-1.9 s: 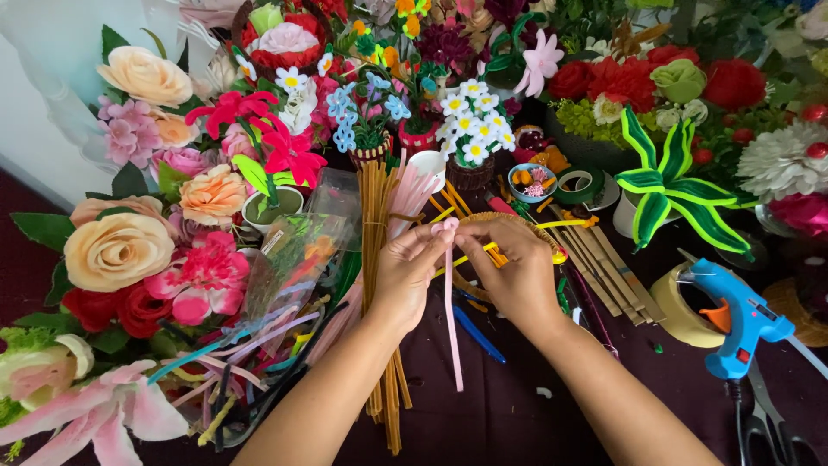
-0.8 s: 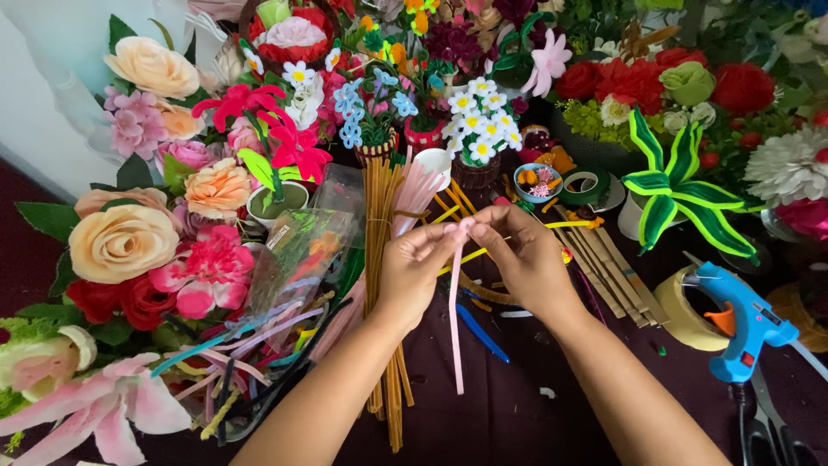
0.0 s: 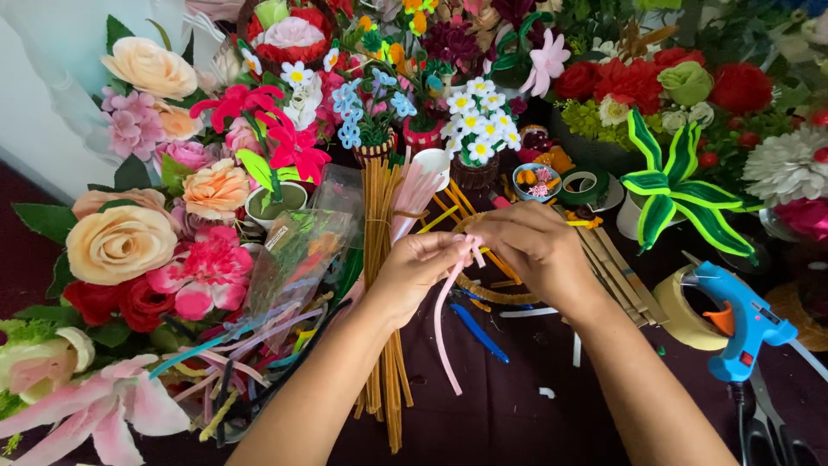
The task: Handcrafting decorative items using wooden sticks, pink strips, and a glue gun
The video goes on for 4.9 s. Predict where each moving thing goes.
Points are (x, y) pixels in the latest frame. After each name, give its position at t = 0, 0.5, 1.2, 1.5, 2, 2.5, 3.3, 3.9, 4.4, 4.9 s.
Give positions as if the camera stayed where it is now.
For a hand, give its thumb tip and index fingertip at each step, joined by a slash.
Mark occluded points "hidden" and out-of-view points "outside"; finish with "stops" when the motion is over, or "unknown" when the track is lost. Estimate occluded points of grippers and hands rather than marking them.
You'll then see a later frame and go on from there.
pink pipe cleaner: (441, 298) (431, 306) (436, 302) (442, 293) (450, 292) (433, 300) (407, 312) (448, 287) (450, 229) (461, 232)
left hand: (469, 246)/(472, 242) (469, 265)/(476, 264) (461, 247)/(469, 238) (460, 241)/(466, 231) (461, 239)/(469, 236) (463, 245)/(471, 244) (460, 248)/(470, 250) (451, 237)/(461, 231) stops
right hand: (476, 235)/(466, 233) (485, 256)/(471, 254) (469, 236)/(466, 236) (464, 242)/(463, 235) (462, 246)/(458, 231) (474, 246)/(469, 247) (476, 248)/(467, 247) (455, 237)/(456, 239) (467, 229)/(461, 225) (470, 235)/(465, 235)

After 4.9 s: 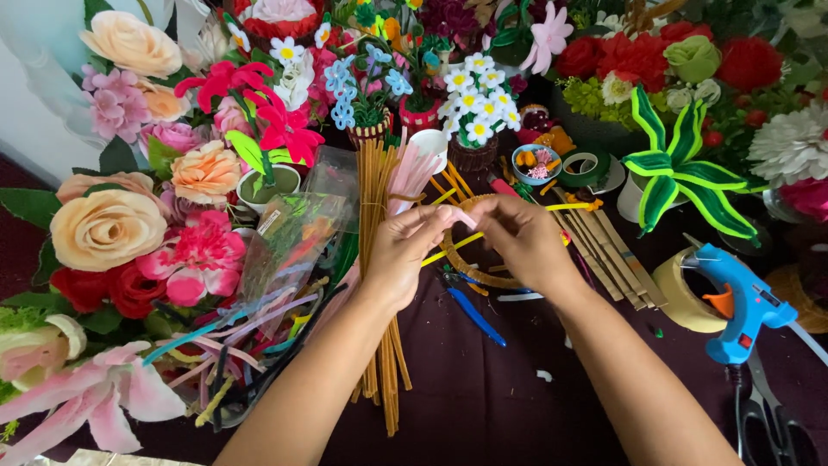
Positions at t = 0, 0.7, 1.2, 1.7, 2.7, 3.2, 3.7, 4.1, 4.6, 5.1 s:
pink pipe cleaner: (459, 216) (457, 218) (467, 222) (472, 231) (533, 277) (511, 273) (505, 293) (452, 219) (456, 216) (527, 316)
left hand: (448, 217)/(456, 212) (461, 223)/(465, 229) (439, 231)/(456, 220) (440, 238)/(466, 227) (468, 246)/(467, 254) (447, 217)/(452, 213) (446, 218)/(454, 213) (453, 226)/(459, 216) (463, 231)/(460, 224) (462, 226)/(463, 217)
right hand: (468, 219)/(463, 219) (465, 217)/(465, 188) (480, 224)/(470, 215) (489, 234)/(476, 240) (494, 243)/(481, 263) (479, 232)/(462, 221) (454, 230)/(451, 213) (460, 225)/(467, 229) (470, 226)/(479, 244) (472, 226)/(482, 227)

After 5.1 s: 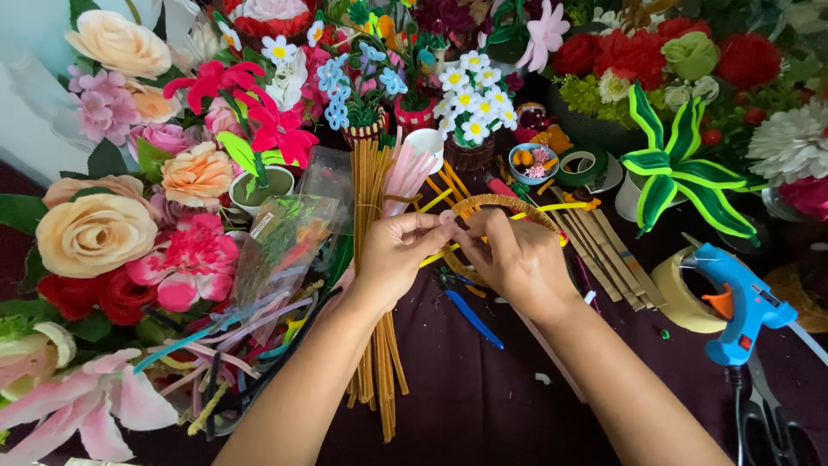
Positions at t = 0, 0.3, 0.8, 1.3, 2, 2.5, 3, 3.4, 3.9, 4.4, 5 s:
pink pipe cleaner: (524, 318) (508, 300) (500, 316) (478, 336) (526, 281) (458, 222) (461, 298) (430, 293) (439, 290) stops
left hand: (458, 228)/(459, 219) (466, 235)/(470, 232) (471, 252)/(474, 251) (476, 270)/(479, 278) (463, 230)/(467, 229) (459, 218)/(456, 212) (445, 212)/(445, 209) (447, 221)/(449, 215) (446, 224)/(445, 226) (442, 227)/(442, 225) (466, 230)/(462, 227)
right hand: (468, 228)/(478, 229) (471, 219)/(472, 208) (477, 229)/(453, 226) (476, 258)/(466, 259) (469, 233)/(464, 224) (476, 230)/(461, 235) (462, 222)/(451, 204) (441, 235)/(445, 209) (441, 237)/(443, 224) (450, 240)/(449, 216) (464, 208)/(457, 218)

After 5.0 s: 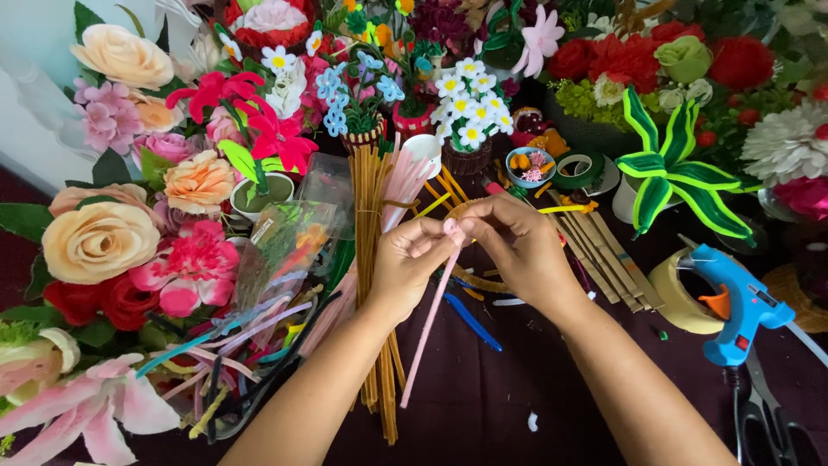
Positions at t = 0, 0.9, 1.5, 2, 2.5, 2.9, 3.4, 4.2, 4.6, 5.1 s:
pink pipe cleaner: (436, 299) (440, 289) (437, 302) (432, 310) (446, 305) (442, 295) (442, 282) (461, 296) (458, 291) (453, 295)
left hand: (462, 234)/(458, 231) (451, 218)/(455, 218) (453, 232)/(460, 239) (453, 244)/(456, 257) (462, 242)/(463, 251) (463, 238)/(460, 239) (446, 220)/(448, 222) (459, 247)/(468, 240) (454, 239)/(458, 217) (457, 240)/(453, 199)
right hand: (458, 212)/(452, 222) (452, 219)/(450, 224) (469, 231)/(458, 232) (462, 248)/(452, 245) (467, 243)/(461, 240) (473, 230)/(468, 238) (454, 221)/(448, 225) (475, 239)/(464, 244) (465, 222)/(454, 214) (464, 227)/(468, 232)

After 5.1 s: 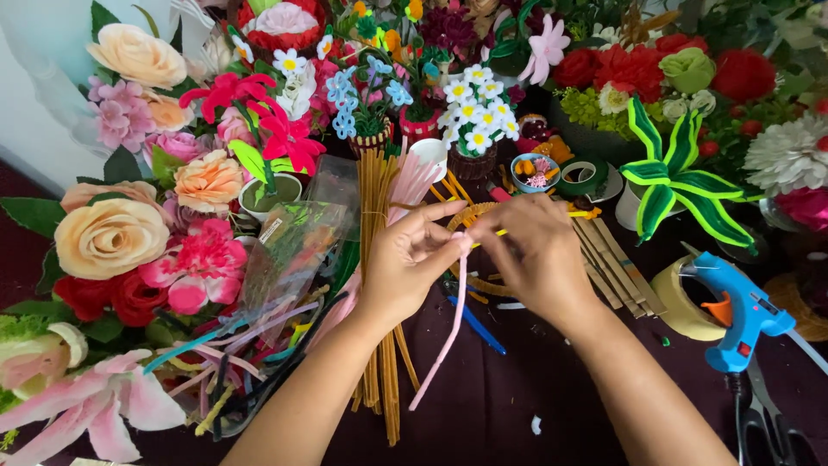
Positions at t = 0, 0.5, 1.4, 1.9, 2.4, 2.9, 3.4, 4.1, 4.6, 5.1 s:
pink pipe cleaner: (461, 298) (473, 296) (492, 263) (478, 281) (452, 262) (454, 267) (441, 272) (427, 281) (427, 284) (429, 293)
left hand: (466, 243)/(462, 203) (464, 242)/(473, 224) (444, 220)/(448, 209) (443, 218)/(447, 203) (450, 232)/(448, 219) (453, 233)/(449, 227) (471, 238)/(468, 227) (462, 234)/(461, 218) (468, 243)/(470, 230) (469, 255)/(473, 246)
right hand: (474, 230)/(477, 235) (473, 226)/(461, 235) (475, 239)/(461, 255) (476, 228)/(454, 216) (449, 243)/(452, 214) (452, 247)/(455, 224) (474, 213)/(466, 221) (478, 217)/(467, 220) (483, 227)/(474, 239) (494, 251)/(484, 254)

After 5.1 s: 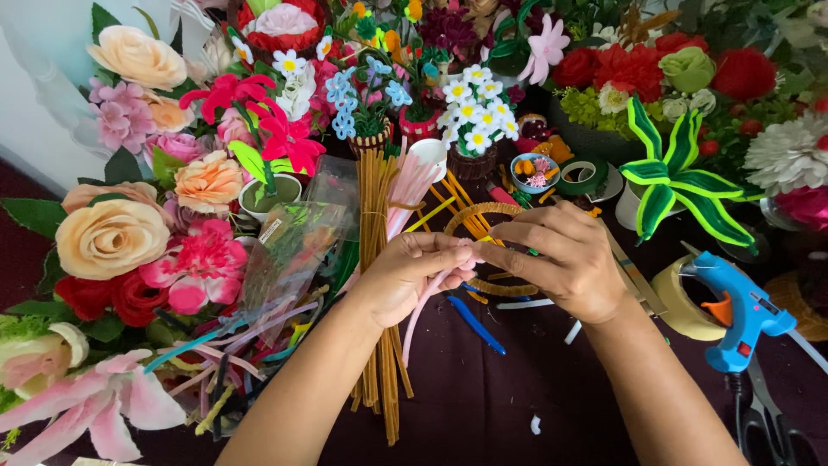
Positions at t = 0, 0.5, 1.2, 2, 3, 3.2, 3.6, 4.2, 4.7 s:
pink pipe cleaner: (428, 293) (436, 291) (428, 285) (459, 275) (454, 274) (440, 278) (467, 245) (443, 272) (454, 278)
left hand: (468, 254)/(472, 246) (465, 252)/(470, 250) (464, 244)/(469, 223) (462, 245)/(462, 235) (462, 237)/(464, 222) (464, 235)/(464, 222) (464, 248)/(468, 233) (470, 241)/(469, 231) (467, 237)/(466, 223)
right hand: (492, 251)/(483, 254) (484, 248)/(476, 249) (472, 230)/(468, 238) (474, 224)/(476, 240) (472, 218)/(467, 232) (471, 220)/(462, 234) (477, 229)/(478, 230) (495, 211)/(478, 213) (478, 214)/(467, 224)

